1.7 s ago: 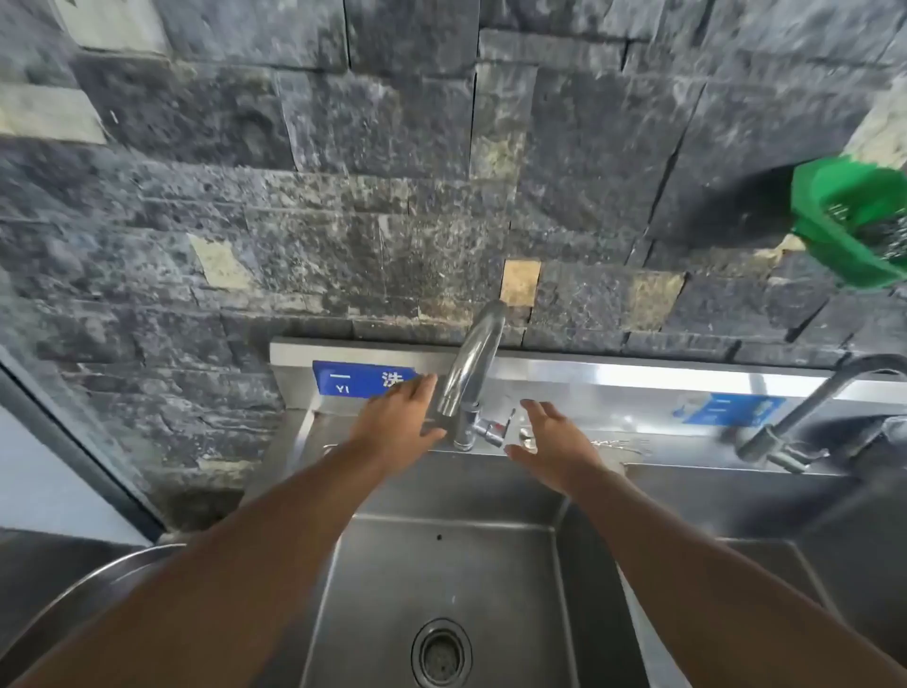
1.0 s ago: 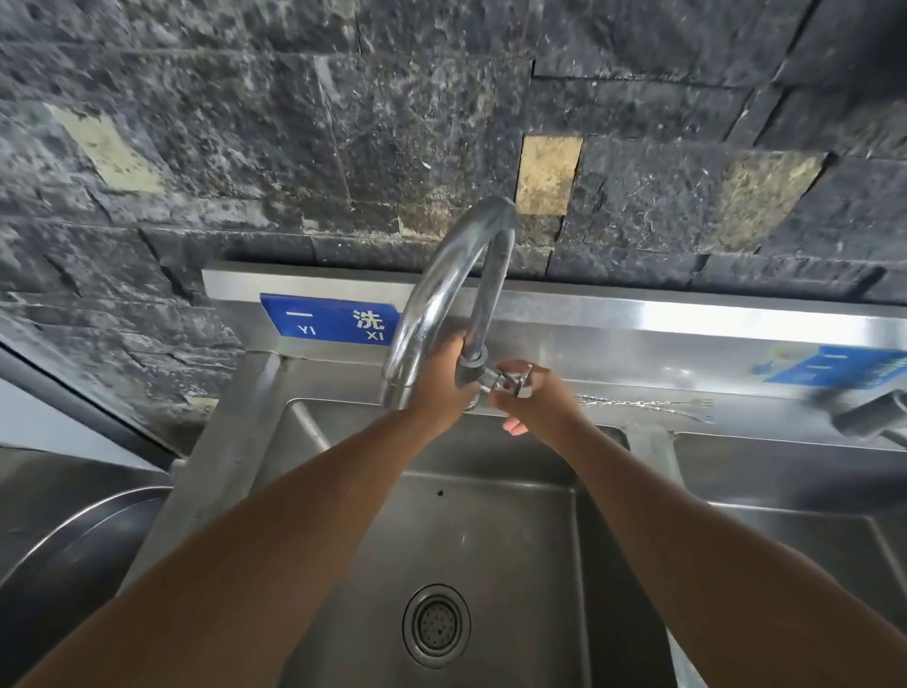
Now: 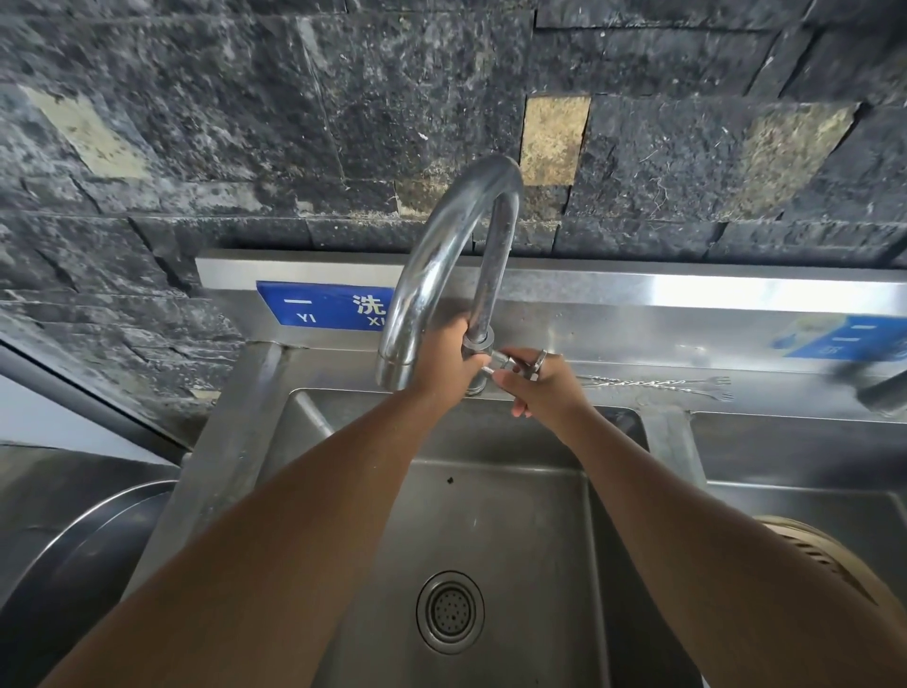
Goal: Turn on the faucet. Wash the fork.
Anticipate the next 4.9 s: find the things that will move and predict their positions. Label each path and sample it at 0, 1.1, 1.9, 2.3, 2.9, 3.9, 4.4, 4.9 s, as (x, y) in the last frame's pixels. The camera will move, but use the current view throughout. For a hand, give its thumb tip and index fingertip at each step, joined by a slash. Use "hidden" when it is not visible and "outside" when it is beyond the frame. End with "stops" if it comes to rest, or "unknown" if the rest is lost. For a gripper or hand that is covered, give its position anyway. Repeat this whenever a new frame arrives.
long twisted metal fork: (638, 384) (638, 384) (638, 384) (638, 384) (638, 384) (617, 390) (622, 385) (575, 453)
left hand: (483, 354)/(478, 331) (486, 356)/(478, 327) (485, 360)/(476, 330) (485, 360)/(467, 336) (530, 435)/(522, 400) (530, 455)/(540, 386) (535, 448)/(539, 382) (527, 460)/(507, 424)
right hand: (495, 373)/(495, 354) (495, 374)/(492, 353) (495, 375)/(494, 354) (505, 394)/(519, 349) (610, 415)/(608, 388) (651, 384)/(640, 380) (667, 383)/(648, 377) (622, 475)/(607, 467)

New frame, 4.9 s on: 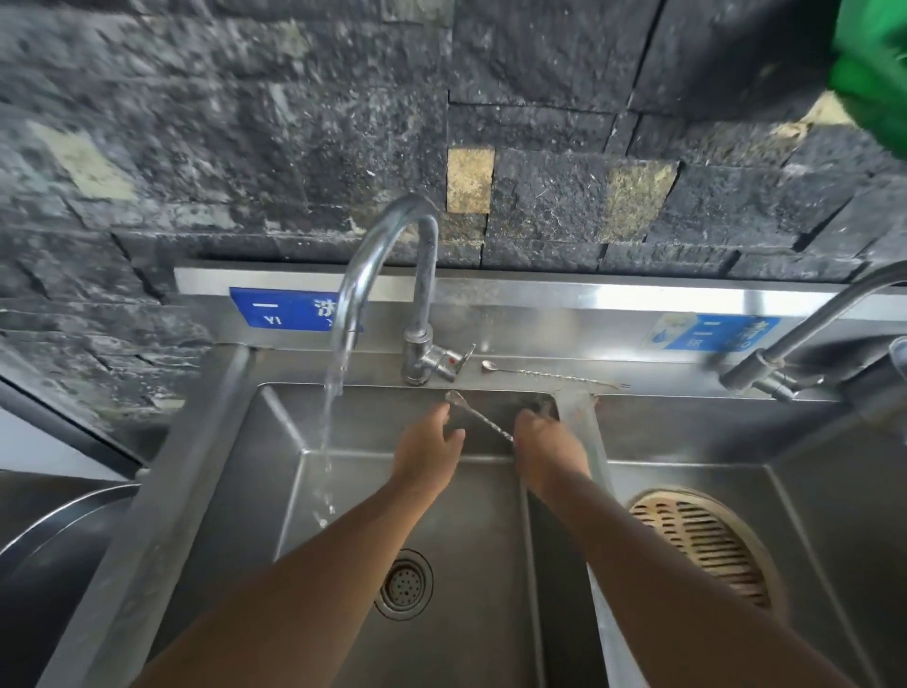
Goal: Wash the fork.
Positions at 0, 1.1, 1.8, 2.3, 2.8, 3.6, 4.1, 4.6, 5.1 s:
long twisted metal fork: (507, 436) (329, 531) (327, 544) (333, 518) (333, 540) (339, 533) (335, 535) (353, 468) (337, 533)
left hand: (458, 429)/(444, 403) (314, 513)/(314, 513) (301, 547)/(304, 563) (306, 532)/(307, 550) (309, 540)/(309, 556) (314, 531)/(308, 550) (324, 498)/(331, 502) (334, 450)/(347, 461) (328, 511)/(330, 513)
right hand: (533, 438)/(523, 433) (327, 495)/(319, 490) (325, 482)/(304, 498) (324, 458)/(298, 493) (331, 468)/(308, 488) (315, 482)/(313, 497) (327, 457)/(319, 478) (346, 423)/(334, 437) (341, 459)/(330, 466)

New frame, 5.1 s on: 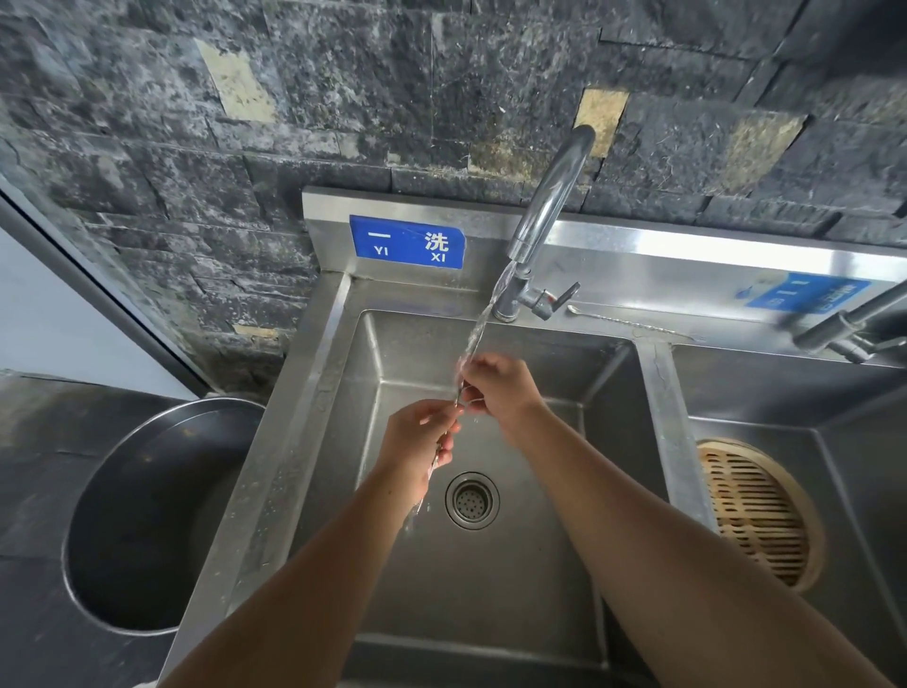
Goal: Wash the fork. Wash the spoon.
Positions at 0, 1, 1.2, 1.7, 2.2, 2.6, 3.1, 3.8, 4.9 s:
long twisted metal fork: (441, 443) (713, 516) (725, 515) (724, 524) (727, 522) (726, 519) (695, 478) stops
long twisted metal spoon: (632, 323) (632, 323) (632, 323) (632, 323) (632, 323) (632, 323) (632, 323) (626, 325) (501, 410)
left hand: (457, 414)/(461, 415) (688, 486)/(680, 487) (697, 499)/(708, 504) (683, 502)/(701, 524) (688, 503)/(696, 523) (676, 500)/(699, 525) (598, 354)/(604, 362) (577, 371)/(579, 317) (501, 406)/(503, 401)
right hand: (466, 372)/(460, 376) (673, 462)/(684, 459) (683, 474)/(692, 475) (684, 481)/(690, 485) (692, 479)/(695, 481) (684, 475)/(700, 476) (661, 354)/(652, 348) (648, 321)/(640, 321) (513, 411)/(515, 422)

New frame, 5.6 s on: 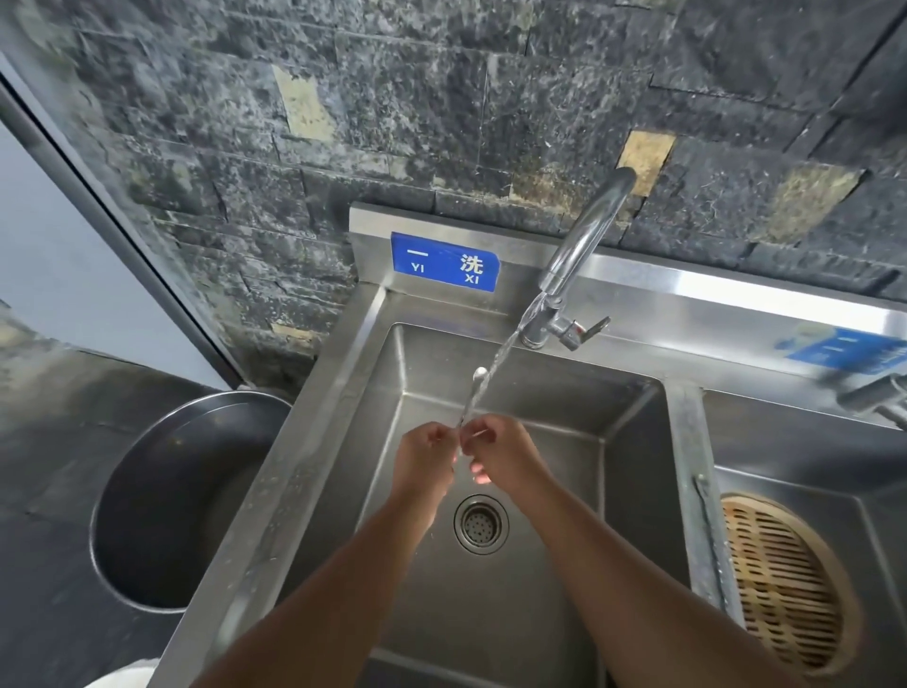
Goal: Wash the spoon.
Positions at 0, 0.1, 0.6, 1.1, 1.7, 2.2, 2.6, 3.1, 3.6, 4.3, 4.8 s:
long twisted metal spoon: (453, 440) (453, 438) (452, 460) (450, 459) (452, 452) (475, 404) (490, 380) (479, 405) (473, 426) (456, 462) (470, 480)
left hand: (451, 438)/(460, 450) (449, 434)/(456, 449) (453, 454)/(463, 469) (448, 462)/(459, 473) (453, 445)/(465, 451) (476, 396)/(484, 413) (483, 377)/(497, 388) (474, 425)/(484, 433) (476, 404)/(490, 418) (456, 454)/(469, 464) (471, 461)/(486, 468)
right hand: (466, 441)/(462, 441) (460, 432)/(454, 431) (470, 418)/(471, 410) (481, 399)/(463, 409) (479, 381)/(460, 406) (477, 391)/(478, 404) (495, 352)/(492, 363) (499, 358)/(491, 363) (476, 390)/(477, 404) (482, 390)/(472, 421) (496, 396)/(485, 424)

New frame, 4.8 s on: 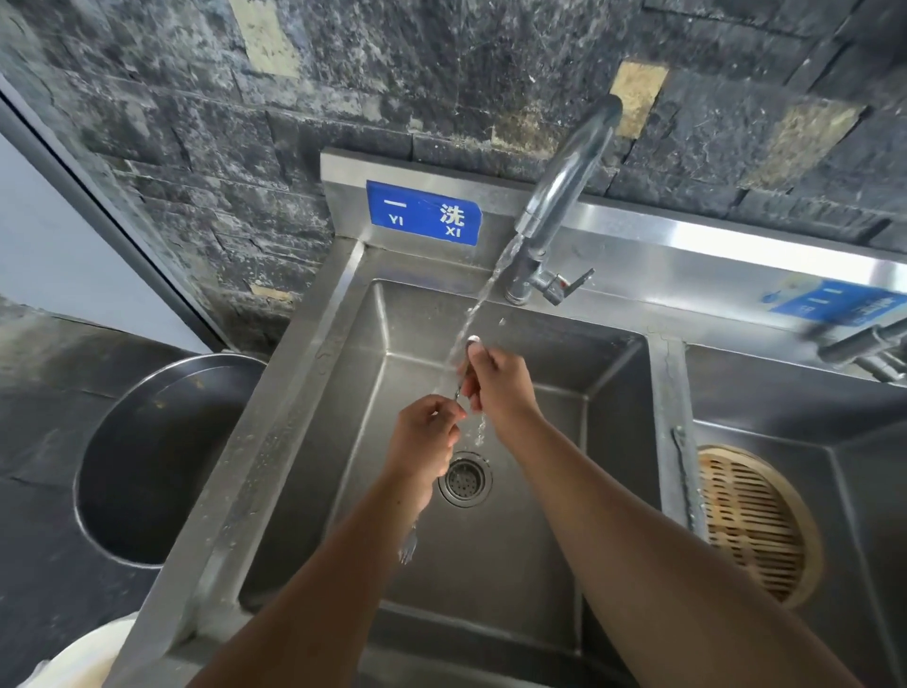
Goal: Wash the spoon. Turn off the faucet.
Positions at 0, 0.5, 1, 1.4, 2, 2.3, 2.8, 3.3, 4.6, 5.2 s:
long twisted metal spoon: (446, 433) (617, 486) (693, 535) (693, 527) (689, 517) (695, 536) stops
left hand: (449, 414)/(464, 421) (605, 468)/(627, 467) (675, 505)/(670, 498) (668, 497)/(684, 499) (666, 497)/(673, 503) (657, 479)/(656, 482) (541, 314)/(537, 309) (539, 275)/(535, 248) stops
right hand: (474, 349)/(462, 378) (625, 431)/(628, 445) (677, 461)/(680, 474) (665, 458)/(674, 471) (670, 459)/(681, 472) (664, 441)/(678, 456) (584, 327)/(585, 319) (546, 295)/(559, 277) stops

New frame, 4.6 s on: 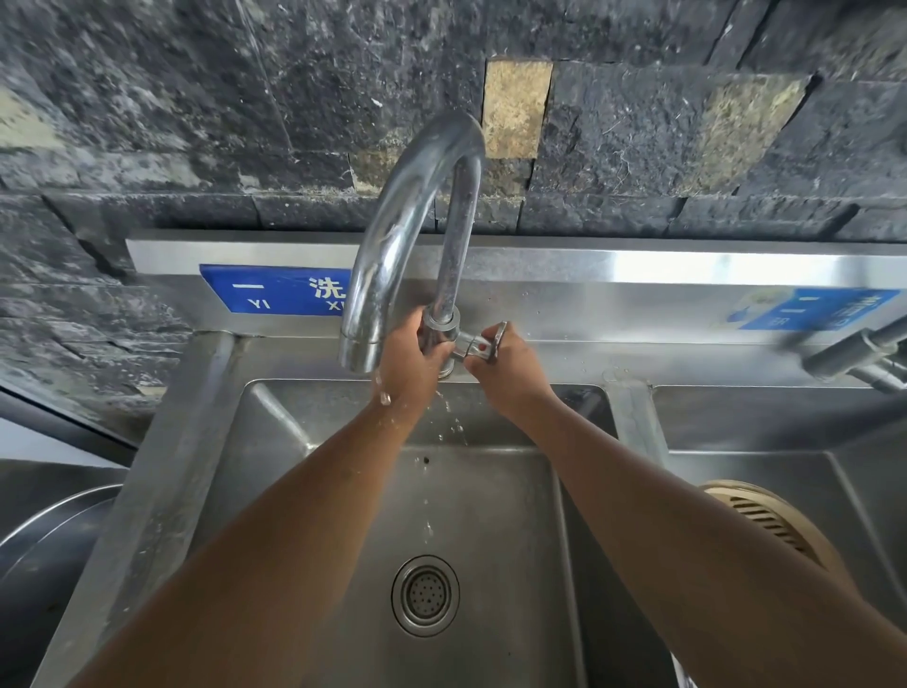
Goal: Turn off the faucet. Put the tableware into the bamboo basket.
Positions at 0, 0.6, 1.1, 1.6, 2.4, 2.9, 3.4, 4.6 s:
long twisted metal fork: outside outside outside outside outside outside outside (818, 623)
left hand: (453, 343)/(440, 314) (454, 340)/(437, 311) (452, 343)/(436, 318) (466, 418)/(447, 387) outside outside outside outside
right hand: (470, 359)/(483, 345) (469, 358)/(484, 347) (470, 360)/(484, 349) (502, 425)/(524, 399) outside outside (704, 653)/(721, 644) (783, 604)/(785, 614)

